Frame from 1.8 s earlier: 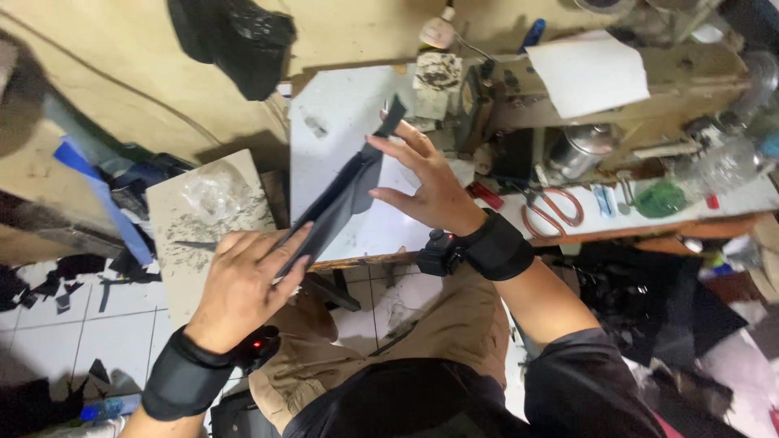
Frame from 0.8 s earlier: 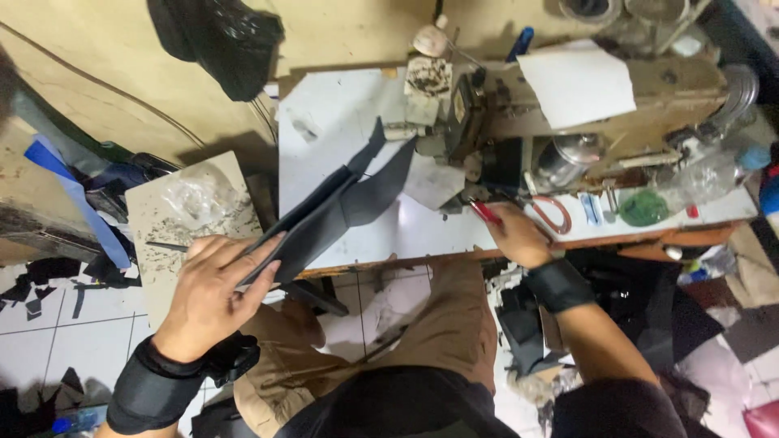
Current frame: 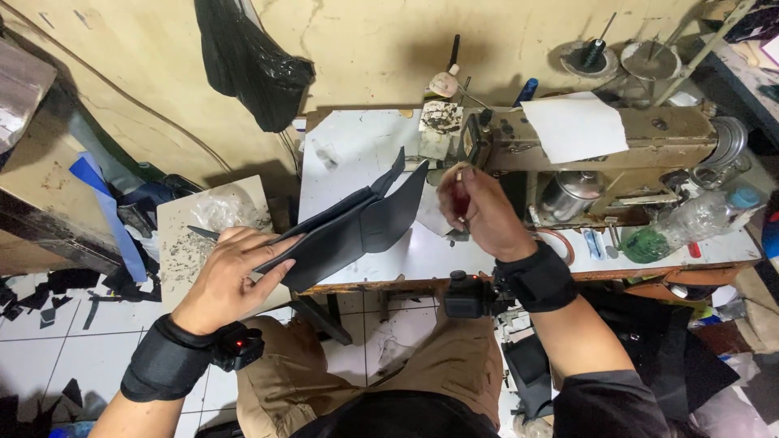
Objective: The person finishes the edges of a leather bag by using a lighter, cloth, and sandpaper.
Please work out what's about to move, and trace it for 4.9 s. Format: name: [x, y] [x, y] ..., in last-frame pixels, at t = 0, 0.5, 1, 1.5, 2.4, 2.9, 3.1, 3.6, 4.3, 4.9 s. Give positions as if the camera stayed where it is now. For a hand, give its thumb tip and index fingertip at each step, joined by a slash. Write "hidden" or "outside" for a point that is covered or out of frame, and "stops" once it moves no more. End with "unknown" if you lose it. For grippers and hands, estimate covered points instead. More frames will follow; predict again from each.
black leather wallet bag: [338, 231] [342, 232] [345, 233] [347, 244] [344, 249] [339, 250] [327, 239] [343, 229] [350, 253] [345, 252]
red lighter: [460, 195] [427, 190] [425, 192] [438, 174] [421, 195] [447, 205] [449, 167] [451, 179] [422, 247] [418, 259]
left hand: [290, 268]/[298, 236] [292, 271]/[302, 239] [295, 274]/[303, 243] [283, 277]/[295, 250] [274, 271]/[288, 249] [277, 263]/[284, 244] [282, 263]/[286, 247] [299, 280]/[302, 258] [283, 316]/[274, 263] [272, 318]/[269, 277]
right hand: [467, 174]/[449, 186] [438, 170]/[428, 207] [437, 168]/[428, 201] [445, 145]/[445, 173] [428, 188]/[419, 192] [423, 206]/[422, 192] [426, 177]/[429, 168] [430, 179]/[442, 164] [409, 240]/[411, 231] [405, 248]/[412, 239]

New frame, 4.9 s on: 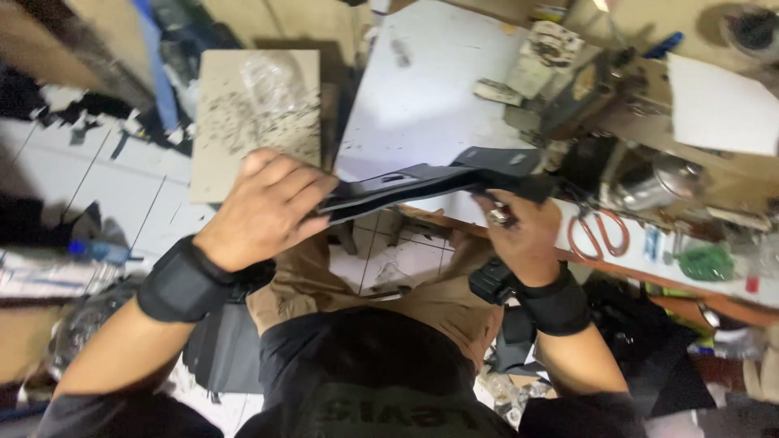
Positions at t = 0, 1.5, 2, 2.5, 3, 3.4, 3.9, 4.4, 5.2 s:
black leather wallet bag: [420, 183] [400, 194] [394, 175] [413, 143] [422, 162] [430, 174] [436, 177] [429, 179] [425, 183]
red lighter: [502, 217] [496, 234] [485, 238] [505, 210] [513, 161] [525, 183] [526, 175] [520, 180] [528, 185]
left hand: [327, 228]/[337, 184] [297, 213]/[297, 175] [317, 156]/[321, 144] [324, 166]/[326, 149] [332, 206]/[336, 195] [346, 293]/[345, 189] [379, 254]/[402, 211] [373, 255]/[413, 227] [370, 244]/[403, 223]
right hand: [482, 197]/[494, 191] [496, 226]/[492, 208] [496, 240]/[484, 212] [504, 215]/[502, 197] [484, 148]/[504, 114] [488, 165]/[493, 148] [484, 161]/[485, 136] [488, 168]/[485, 139] [491, 172]/[496, 145]

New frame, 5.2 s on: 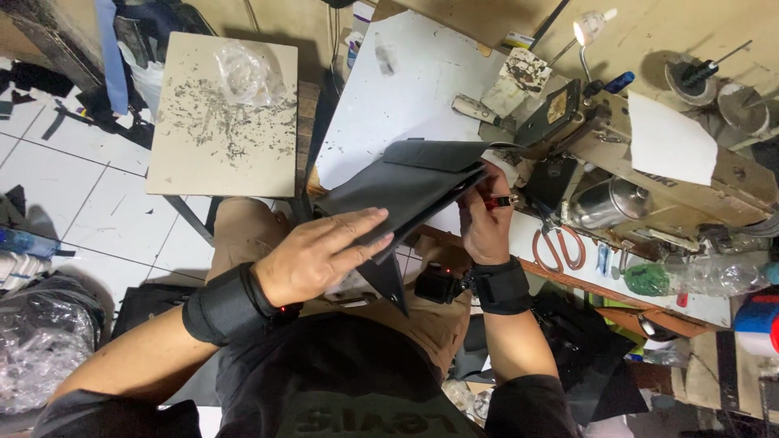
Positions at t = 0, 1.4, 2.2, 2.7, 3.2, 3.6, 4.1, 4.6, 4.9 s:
black leather wallet bag: [408, 195] [381, 167] [380, 120] [367, 130] [232, 141] [306, 143] [360, 129] [403, 150] [410, 160]
red lighter: [503, 201] [479, 195] [519, 211] [519, 219] [525, 228] stops
folded brown and white sandpaper: [475, 109] [475, 109] [475, 109] [475, 109] [475, 109] [472, 118] [465, 102] [489, 148] [486, 161]
left hand: [353, 253]/[388, 232] [303, 190]/[322, 177] [323, 144]/[323, 122] [298, 147]/[297, 126] [161, 230]/[117, 181] [239, 182]/[225, 159] [305, 201]/[307, 167] [361, 205]/[378, 175] [365, 208]/[383, 183]
right hand: [469, 188]/[473, 162] [444, 182]/[447, 167] [510, 217]/[528, 200] [518, 232]/[529, 212] [475, 216]/[479, 204] [456, 154]/[453, 140] [467, 112]/[464, 107] [479, 166]/[496, 141] [466, 169]/[467, 151]

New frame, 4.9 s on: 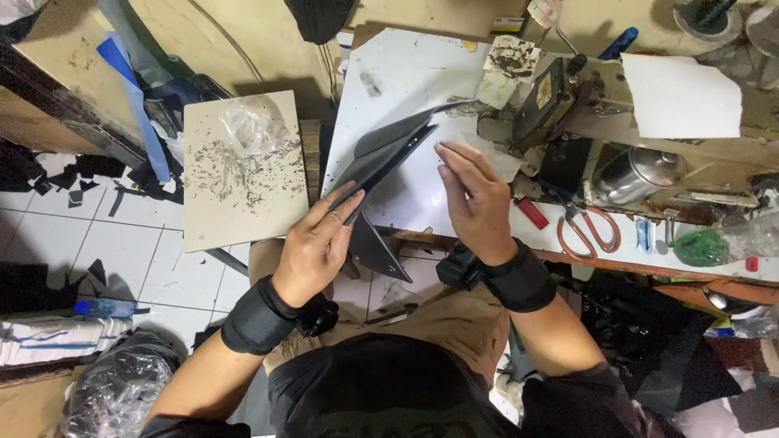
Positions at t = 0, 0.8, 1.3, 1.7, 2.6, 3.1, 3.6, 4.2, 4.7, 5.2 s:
black leather wallet bag: [385, 168] [378, 165] [379, 157] [379, 152] [375, 153] [373, 156] [376, 154] [382, 147] [362, 148] [362, 154]
folded brown and white sandpaper: [453, 158] [430, 125] [410, 133] [424, 113] [435, 120] [403, 136] [405, 126] [424, 110] [378, 147] [365, 173]
left hand: [348, 222]/[361, 195] [352, 222]/[362, 192] [351, 210]/[359, 184] [352, 206]/[359, 178] [347, 213]/[354, 187] [345, 208]/[350, 181] [341, 206]/[344, 180] [341, 208]/[344, 180] [333, 211]/[336, 182] [340, 215]/[348, 187]
right hand: [442, 168]/[439, 150] [417, 160]/[408, 146] [413, 151]/[399, 141] [416, 138]/[400, 128] [420, 142]/[413, 124] [413, 135]/[403, 119] [424, 123]/[409, 104] [435, 119]/[425, 102] [399, 146]/[384, 131] [398, 167]/[371, 153]

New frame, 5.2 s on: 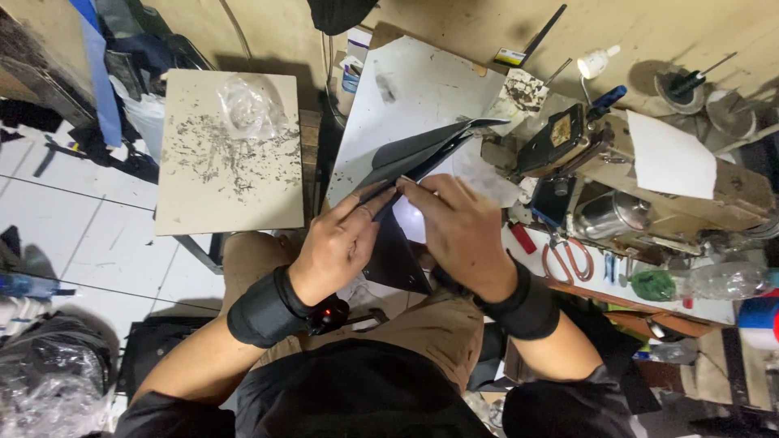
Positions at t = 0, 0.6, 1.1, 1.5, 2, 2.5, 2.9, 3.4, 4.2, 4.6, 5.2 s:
black leather wallet bag: [404, 163] [402, 131] [409, 135] [420, 144] [421, 144] [421, 145] [419, 141] [423, 140] [429, 126] [413, 144] [415, 142]
folded brown and white sandpaper: [410, 184] [399, 137] [397, 154] [369, 186] [371, 173] [368, 179] [388, 178] [392, 169] [416, 144] [451, 115] [502, 121]
left hand: [371, 222]/[386, 194] [361, 183]/[364, 160] [360, 189]/[369, 166] [364, 188]/[374, 166] [366, 185]/[372, 165] [362, 186]/[370, 167] [364, 191]/[369, 173] [369, 188]/[375, 164] [365, 187]/[369, 164] stops
right hand: [441, 181]/[417, 164] [402, 158]/[381, 141] [394, 175]/[381, 166] [393, 186]/[375, 176] [395, 179]/[378, 159] [389, 187]/[370, 169] [387, 189]/[373, 175] [394, 175]/[385, 160] [417, 156]/[405, 127] [430, 154]/[414, 125] [462, 138]/[466, 109]

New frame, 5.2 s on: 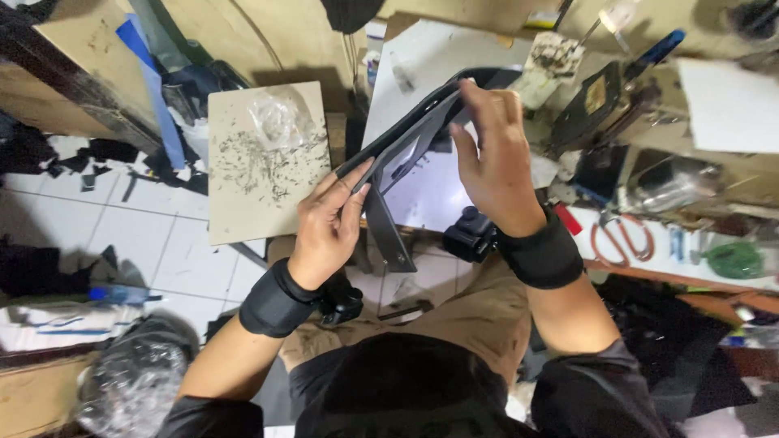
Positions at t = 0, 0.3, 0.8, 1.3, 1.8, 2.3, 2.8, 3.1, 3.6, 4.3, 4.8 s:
black leather wallet bag: [411, 134] [413, 133] [402, 140] [407, 142] [427, 131] [425, 139] [426, 137] [424, 135] [418, 139] [429, 133] [434, 130]
folded brown and white sandpaper: [502, 100] [483, 126] [435, 111] [428, 122] [392, 151] [376, 174] [367, 183] [367, 171] [362, 177] [390, 147] [402, 138]
left hand: [363, 186]/[368, 158] [364, 186]/[369, 157] [364, 186]/[373, 159] [370, 190]/[377, 166] [366, 190]/[371, 168] [377, 193]/[384, 178] [375, 193]/[382, 174] [377, 190]/[382, 177] [373, 193]/[381, 178] [372, 187]/[378, 167] [367, 189]/[373, 164]
right hand: [460, 124]/[460, 92] [475, 141]/[477, 134] [432, 148]/[412, 118] [425, 171]/[397, 141] [412, 189]/[379, 171] [415, 188]/[379, 179] [404, 193]/[373, 182] [409, 185]/[374, 174] [403, 190]/[366, 186] [409, 182]/[374, 168] [436, 170]/[400, 145]

